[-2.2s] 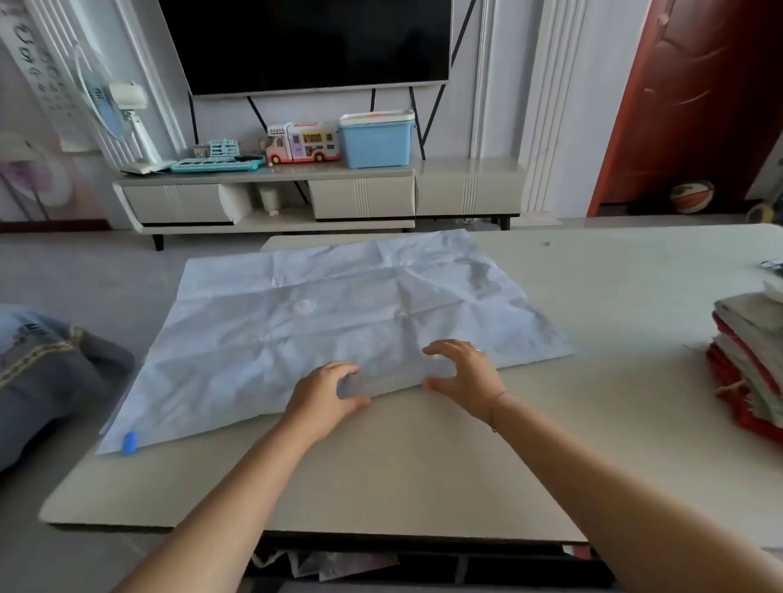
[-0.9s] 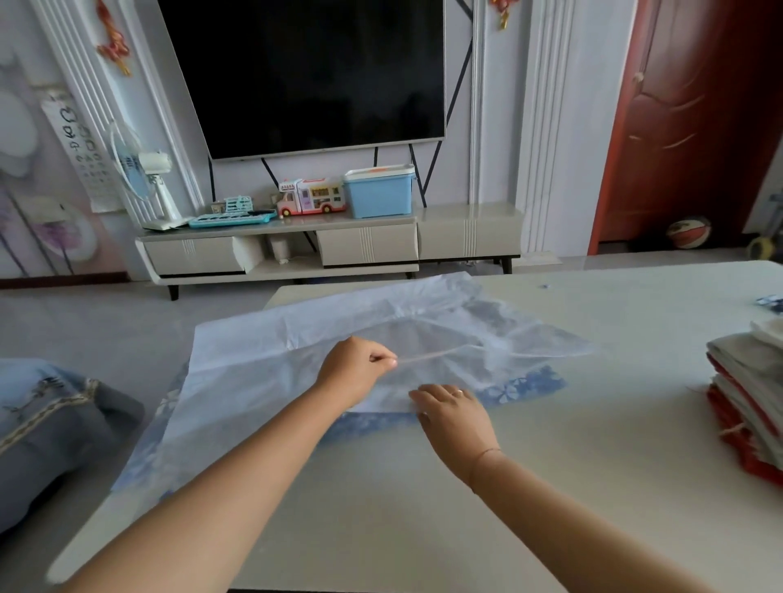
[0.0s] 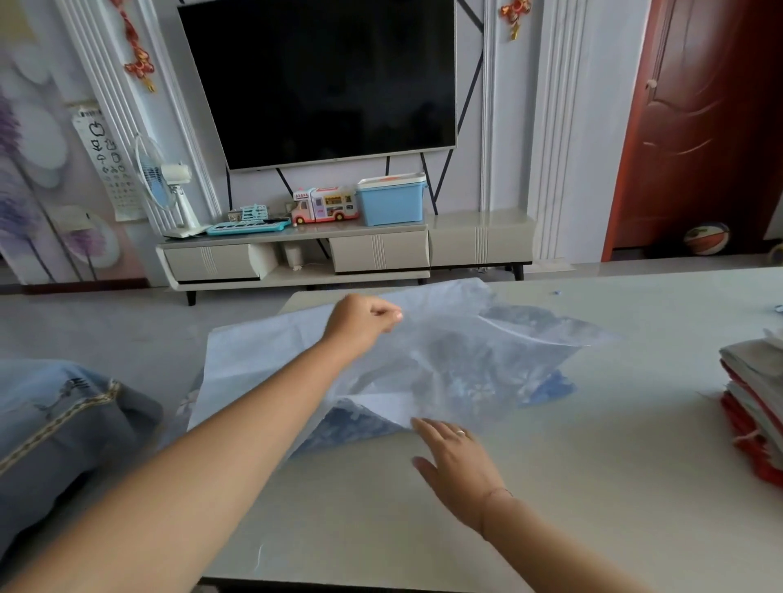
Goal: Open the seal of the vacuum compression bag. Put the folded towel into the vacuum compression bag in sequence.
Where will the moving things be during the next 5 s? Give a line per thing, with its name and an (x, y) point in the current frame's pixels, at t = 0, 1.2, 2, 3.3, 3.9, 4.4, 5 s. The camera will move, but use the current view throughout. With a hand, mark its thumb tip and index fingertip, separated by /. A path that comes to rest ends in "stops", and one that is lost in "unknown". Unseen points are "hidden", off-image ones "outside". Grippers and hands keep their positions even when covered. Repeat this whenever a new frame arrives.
translucent vacuum compression bag: (367, 361) (382, 379) (385, 376) (401, 373) (385, 390) (414, 390) (379, 394)
white folded towel: (776, 339) (776, 339) (776, 339) (776, 339) (776, 339) (776, 339) outside
left hand: (399, 318)/(400, 317) (323, 356)/(315, 365) (311, 328)/(320, 325) (424, 221)/(427, 224) (435, 373)/(435, 370) (448, 391)/(451, 396) (434, 375)/(435, 383)
right hand: (413, 449)/(407, 410) (366, 538)/(343, 510) (463, 472)/(427, 425) (511, 451)/(491, 442) (559, 434)/(541, 412) outside outside

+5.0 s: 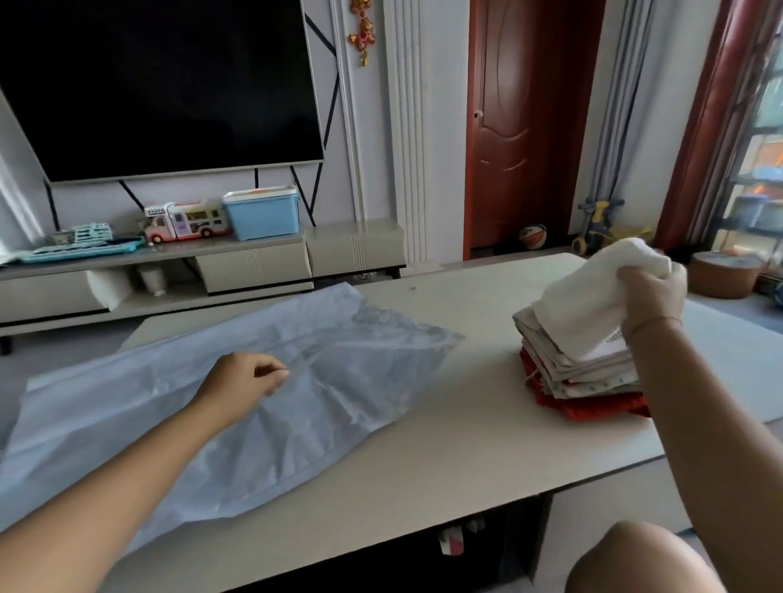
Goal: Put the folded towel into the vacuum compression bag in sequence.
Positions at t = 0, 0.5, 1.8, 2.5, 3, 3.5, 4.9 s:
translucent vacuum compression bag: (232, 403) (197, 409) (210, 397) (213, 390) (217, 381) (218, 384) (226, 388)
white folded towel: (599, 297) (355, 392) (340, 368) hidden hidden (323, 318) (323, 318)
beige towel with geometric band: (563, 351) (563, 351) (563, 351) (563, 351) (563, 351) (563, 351) (566, 319)
left hand: (284, 373)/(285, 380) (257, 324)/(260, 334) (297, 373)/(300, 378) (304, 380)/(306, 385) (297, 371)/(301, 376) (299, 366)/(300, 372) (287, 380)/(286, 391)
right hand: (621, 267)/(640, 257) (398, 364)/(383, 356) (325, 402)/(322, 375) unknown

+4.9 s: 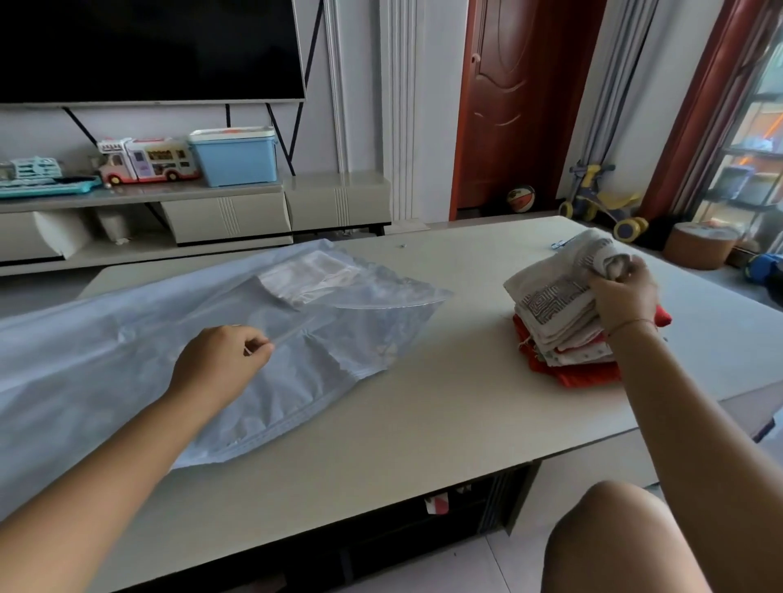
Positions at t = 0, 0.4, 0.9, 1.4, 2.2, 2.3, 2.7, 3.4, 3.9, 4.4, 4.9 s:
translucent vacuum compression bag: (196, 348) (149, 366) (163, 363) (164, 364) (195, 337) (189, 328) (202, 320) (192, 315) (228, 337) (225, 341) (181, 343)
beige towel with geometric band: (565, 284) (409, 340) (308, 408) (303, 385) (263, 344) (252, 335) (239, 324) (234, 312) (224, 309) stops
red folded towel: (618, 328) (618, 328) (618, 328) (618, 328) (618, 328) (618, 328) (618, 328) (618, 328) (618, 328) (589, 291) (363, 300)
left hand: (267, 342)/(265, 353) (240, 301)/(244, 319) (248, 318)/(247, 331) (257, 329)/(261, 341) (227, 258)/(233, 262) (224, 246)/(232, 250) (215, 227)/(221, 226) (205, 206)/(213, 205) (224, 247)/(228, 246) (199, 269)/(204, 259) (147, 278)/(152, 280)
right hand: (583, 267)/(597, 257) (431, 296)/(411, 275) (306, 364)/(323, 317) (292, 408)/(269, 385) (259, 370)/(230, 358) (249, 358)/(217, 349) (227, 347)/(219, 323) (194, 338)/(205, 310) (495, 278)/(508, 261) (612, 293)/(633, 283) (443, 270)/(446, 244)

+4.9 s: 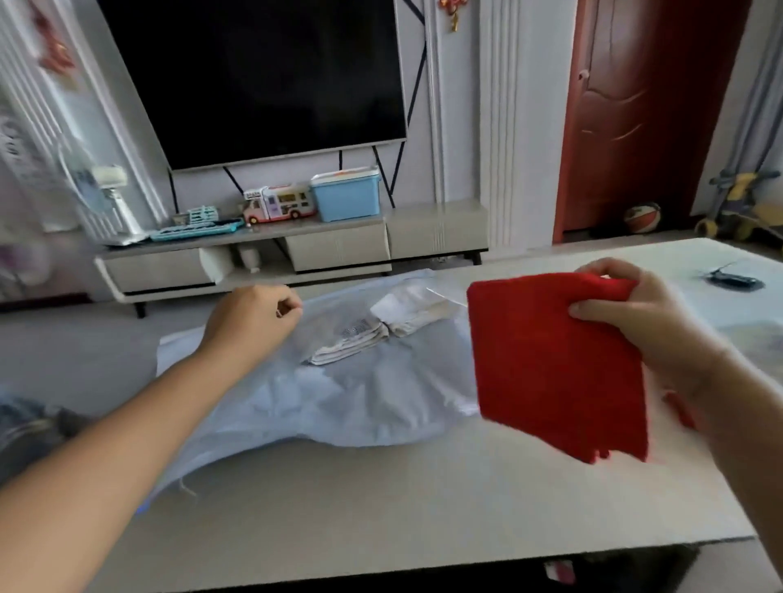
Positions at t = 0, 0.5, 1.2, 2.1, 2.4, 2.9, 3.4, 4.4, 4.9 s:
translucent vacuum compression bag: (318, 367) (327, 364) (314, 365) (309, 361) (302, 360) (281, 362) (259, 359) (299, 371) (307, 371)
red folded towel: (558, 361) (352, 414) (270, 404) (325, 398) (262, 367) (226, 374) (221, 362) (239, 350) (239, 350)
white dotted folded towel: outside outside outside outside outside outside outside outside (749, 372)
left hand: (297, 309)/(300, 311) (293, 306)/(299, 309) (275, 264)/(281, 267) (272, 286)/(276, 288) (267, 297)/(271, 299) (253, 286)/(259, 288) (243, 285)/(250, 286) (253, 342)/(249, 335) unknown
right hand: (575, 308)/(580, 281) (359, 370)/(374, 337) (237, 436)/(252, 399) (343, 432)/(323, 397) (292, 369)/(282, 346) (226, 392)/(211, 375) (239, 382)/(228, 375) (528, 381)/(516, 359) outside

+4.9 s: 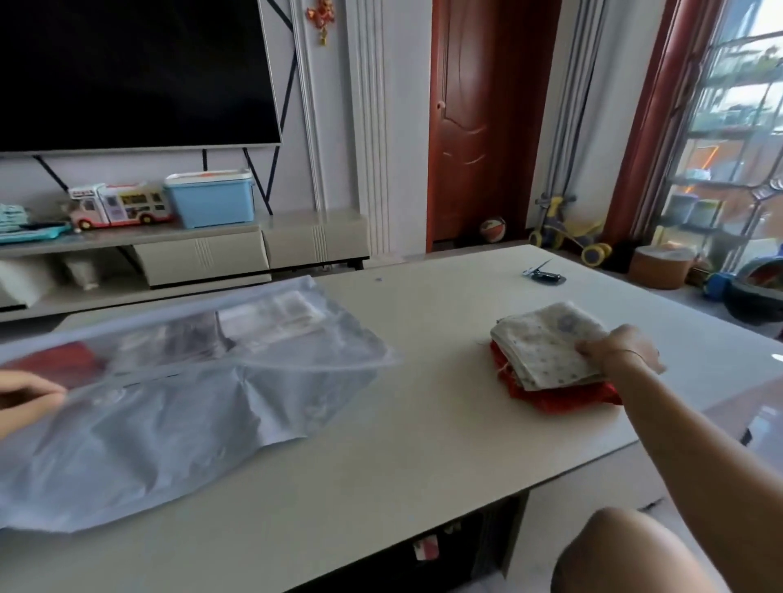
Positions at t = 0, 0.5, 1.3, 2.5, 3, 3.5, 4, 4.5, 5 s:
translucent vacuum compression bag: (139, 399) (152, 398) (120, 408) (143, 406) (163, 399) (175, 394) (178, 395) (166, 407) (159, 413)
white dotted folded towel: (551, 345) (535, 341) (222, 435) (314, 358) (320, 355) stops
grey-beige folded towel: hidden hidden (531, 343) (531, 343) (531, 343) (536, 335) (493, 302) (436, 432) (390, 435)
right hand: (576, 343)/(605, 346) (573, 337)/(583, 330) (237, 378)/(241, 350) (313, 376)/(290, 361) (562, 327)/(610, 330) (558, 333)/(573, 333) (518, 283)/(515, 288) (458, 393)/(494, 381) (392, 419)/(404, 379)

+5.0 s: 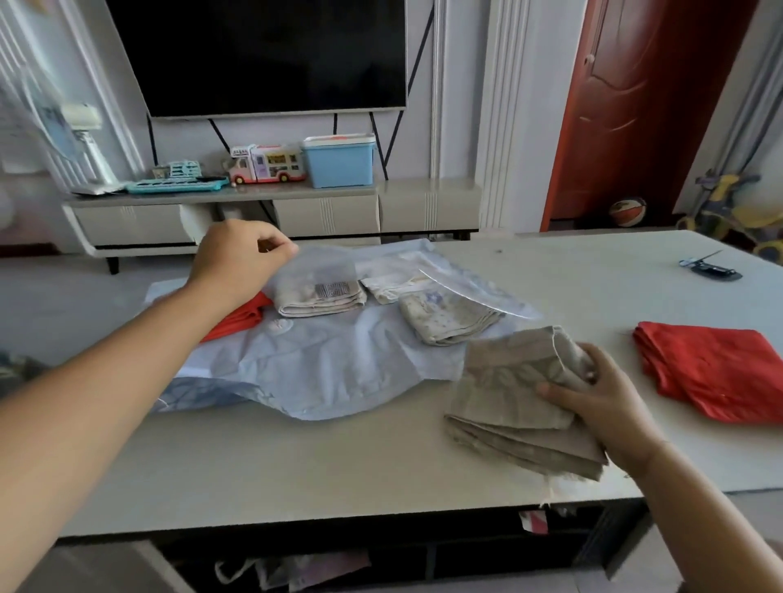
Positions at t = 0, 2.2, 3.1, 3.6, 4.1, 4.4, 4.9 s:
translucent vacuum compression bag: (324, 336) (331, 328) (332, 318) (331, 322) (312, 325) (314, 326) (319, 330)
grey-beige folded towel: (526, 401) (343, 316) stops
red folded towel: (712, 369) (677, 358) (340, 355) (323, 357) (242, 351) (221, 347) (222, 351)
left hand: (292, 245)/(290, 248) (282, 265)/(277, 264) (292, 258)/(294, 262) (293, 262)/(291, 266) (292, 263)/(291, 264) (292, 265)/(292, 265) (294, 277)/(293, 278)
right hand: (530, 386)/(548, 349) (692, 378)/(706, 366) (393, 304)/(389, 320) (355, 349)/(362, 315) (266, 346)/(286, 331) (254, 339)/(264, 320) (216, 382)/(200, 353)

